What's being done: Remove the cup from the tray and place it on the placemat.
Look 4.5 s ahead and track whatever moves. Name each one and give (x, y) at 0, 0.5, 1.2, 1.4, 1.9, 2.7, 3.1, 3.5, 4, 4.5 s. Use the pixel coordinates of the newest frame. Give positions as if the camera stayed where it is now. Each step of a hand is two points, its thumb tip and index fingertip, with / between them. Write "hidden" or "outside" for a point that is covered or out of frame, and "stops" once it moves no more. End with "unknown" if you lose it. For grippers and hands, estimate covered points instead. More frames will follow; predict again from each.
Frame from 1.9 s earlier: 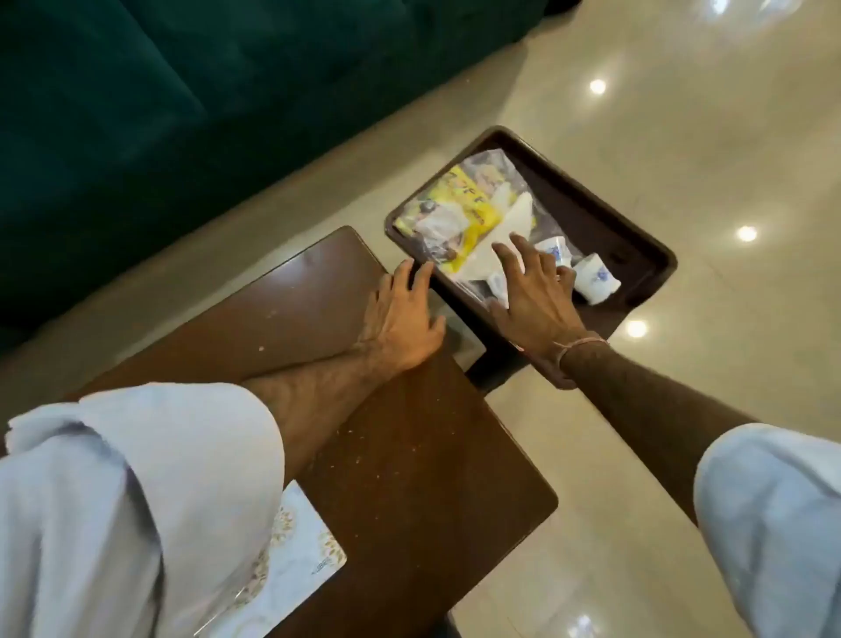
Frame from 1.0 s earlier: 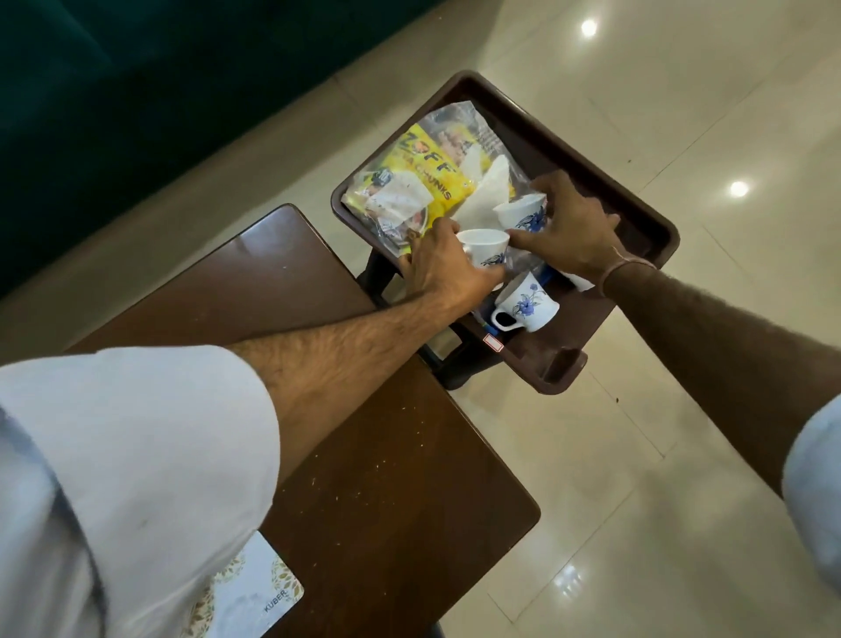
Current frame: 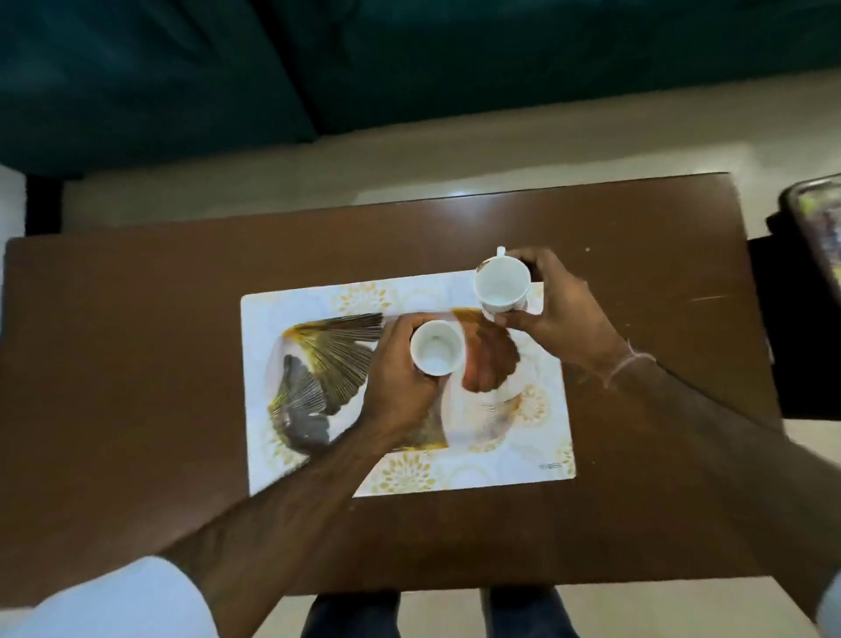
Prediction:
white cup with blue flowers: (438, 347) (362, 415) stops
white cup with blue flowers: (502, 284) (364, 353) stops
white cup with blue flowers: outside outside outside outside outside outside outside (633, 325) (428, 353) (418, 366)
white cup with blue flowers: outside outside outside outside outside outside outside (720, 299) (479, 364) (413, 411)
left hand: (456, 369)/(436, 326) (376, 440)/(359, 386) (370, 376)/(351, 320) (475, 311)/(459, 263) (834, 298)/(830, 266) outside outside (651, 358)/(633, 290) (421, 377)/(448, 332) (403, 384)/(443, 364)
right hand: (497, 320)/(511, 263) (381, 376)/(357, 330) (456, 324)/(419, 274) (557, 292)/(541, 246) outside outside outside (682, 329)/(721, 268) (458, 390)/(488, 333) (391, 427)/(439, 390)

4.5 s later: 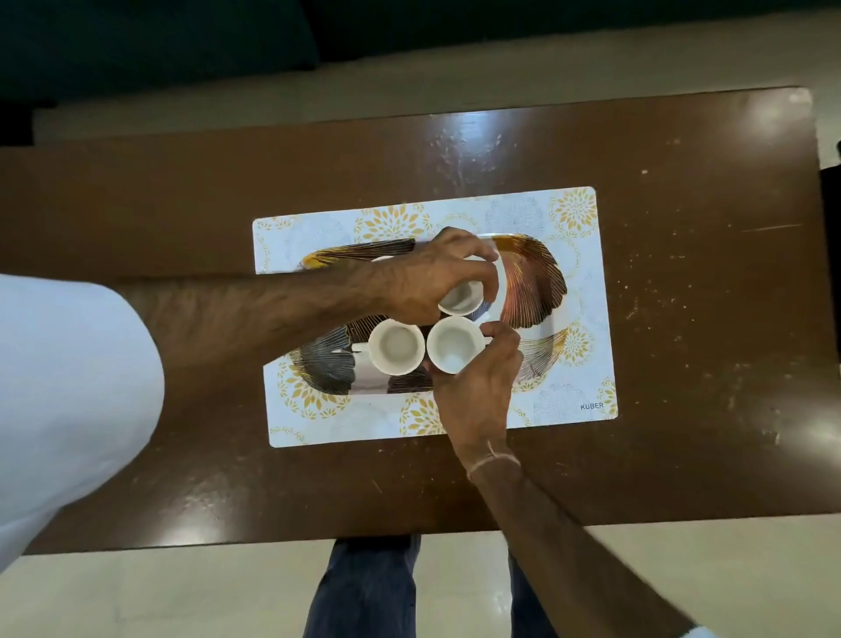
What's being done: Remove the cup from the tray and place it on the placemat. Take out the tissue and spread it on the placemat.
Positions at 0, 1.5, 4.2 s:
left hand: (443, 316)/(487, 294) (401, 349)/(406, 301) outside
right hand: (426, 365)/(483, 323) (444, 317)/(467, 282) outside

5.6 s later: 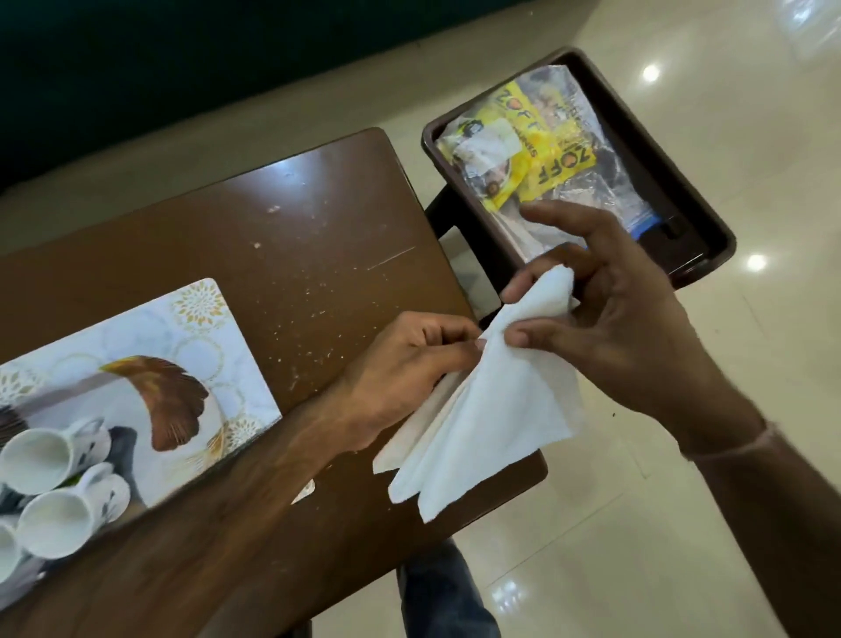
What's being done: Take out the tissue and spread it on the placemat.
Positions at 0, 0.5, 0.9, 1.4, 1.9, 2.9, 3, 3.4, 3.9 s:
white folded tissue: (497, 401) (424, 418) (351, 446) (197, 490) (162, 499) (174, 476) (176, 441) stops
left hand: (486, 340)/(504, 357) (425, 402)/(428, 368) (334, 446)/(317, 401) (153, 522)/(169, 520) (112, 563)/(72, 593) (175, 495)/(152, 456) (180, 454)/(156, 415) (343, 301)/(331, 260) (587, 248)/(578, 217)
right hand: (507, 330)/(531, 209) (430, 371)/(409, 302) (333, 407)/(308, 381) (185, 439)/(188, 430) (171, 472)/(136, 428) (162, 451)/(139, 426) (168, 417)/(147, 387) (361, 262)/(353, 234) (605, 223)/(604, 206)

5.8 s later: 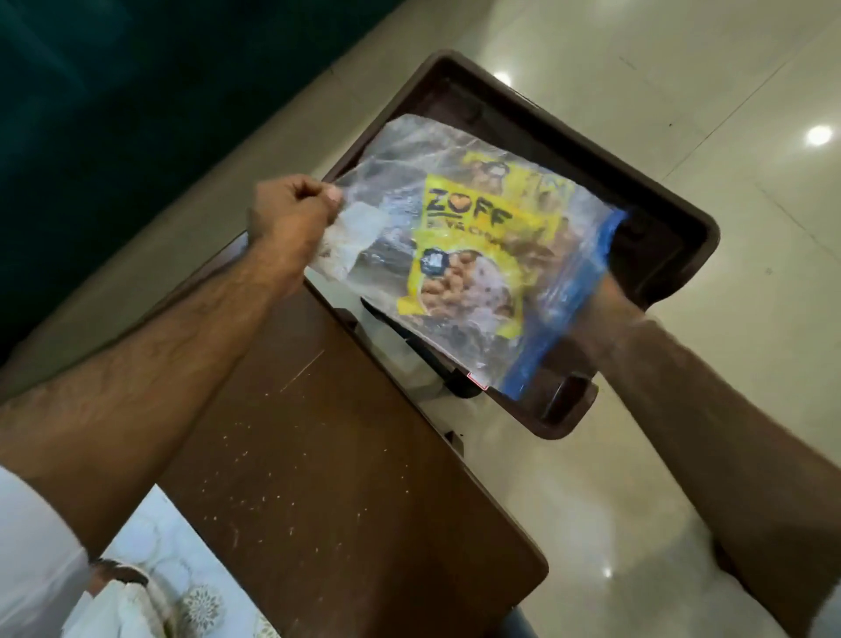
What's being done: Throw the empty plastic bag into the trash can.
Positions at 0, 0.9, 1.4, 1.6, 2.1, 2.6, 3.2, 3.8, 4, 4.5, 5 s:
clear zip bag with blue seal: (453, 250) (312, 228) (188, 277) outside hidden hidden hidden hidden hidden outside outside
yellow Zoff soya chunks packet: (470, 260) (518, 305) (522, 313) stops
yellow Zoff soya chunks packet: (519, 191) (560, 234) hidden hidden hidden hidden hidden hidden hidden hidden hidden
left hand: (339, 194)/(339, 199) (264, 253)/(270, 233) outside/(71, 232) outside unknown
right hand: (542, 241)/(517, 240) (553, 302)/(602, 272) (298, 146)/(333, 133) (119, 230)/(54, 68) unknown

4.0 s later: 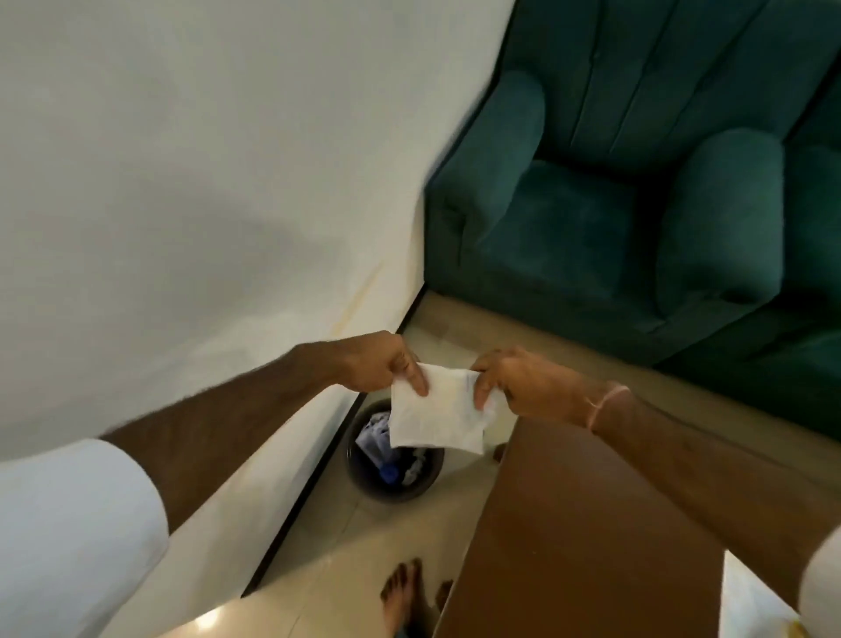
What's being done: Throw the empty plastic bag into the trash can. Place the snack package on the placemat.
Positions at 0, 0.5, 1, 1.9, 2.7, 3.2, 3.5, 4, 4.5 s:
clear zip bag with blue seal: (442, 409) (395, 459) (398, 465) (391, 455) hidden hidden hidden hidden hidden
left hand: (383, 378)/(423, 390) (385, 478)/(380, 465) (418, 575)/(409, 563) (417, 351)/(406, 316) unknown
right hand: (507, 394)/(474, 399) (422, 477)/(414, 466) (409, 475)/(402, 461) (423, 335)/(423, 308) unknown

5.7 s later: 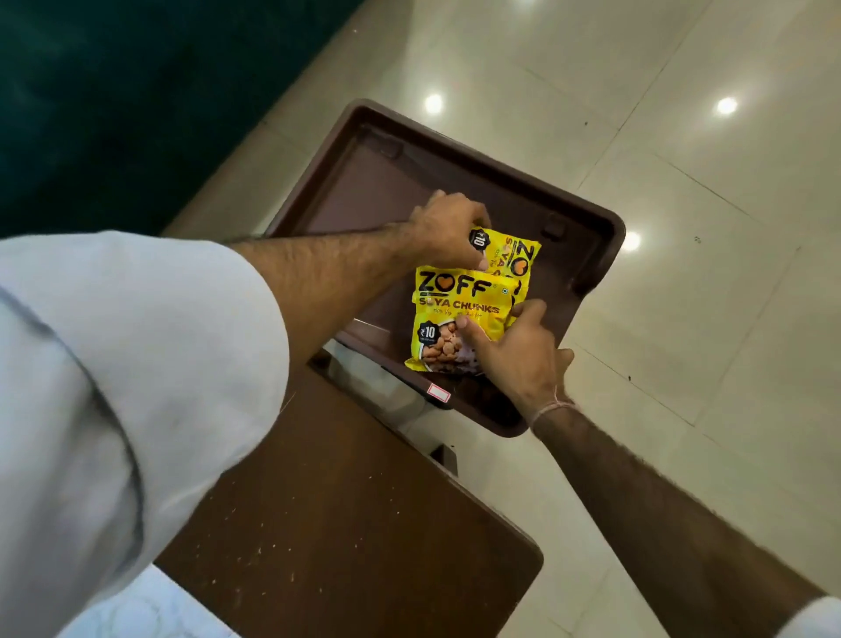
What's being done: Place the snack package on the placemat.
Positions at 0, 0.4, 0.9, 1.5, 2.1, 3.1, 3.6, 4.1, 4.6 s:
yellow Zoff soya chunks packet: (456, 320) (462, 314) (400, 273) outside outside outside outside outside outside
yellow Zoff soya chunks packet: (505, 259) (488, 233) (310, 169) outside outside outside outside outside outside
left hand: (485, 263)/(481, 223) (474, 252)/(452, 228) (302, 195)/(297, 195) outside outside outside outside outside outside
right hand: (461, 316)/(510, 316) (475, 299)/(471, 298) (423, 254)/(398, 245) outside outside outside outside outside outside

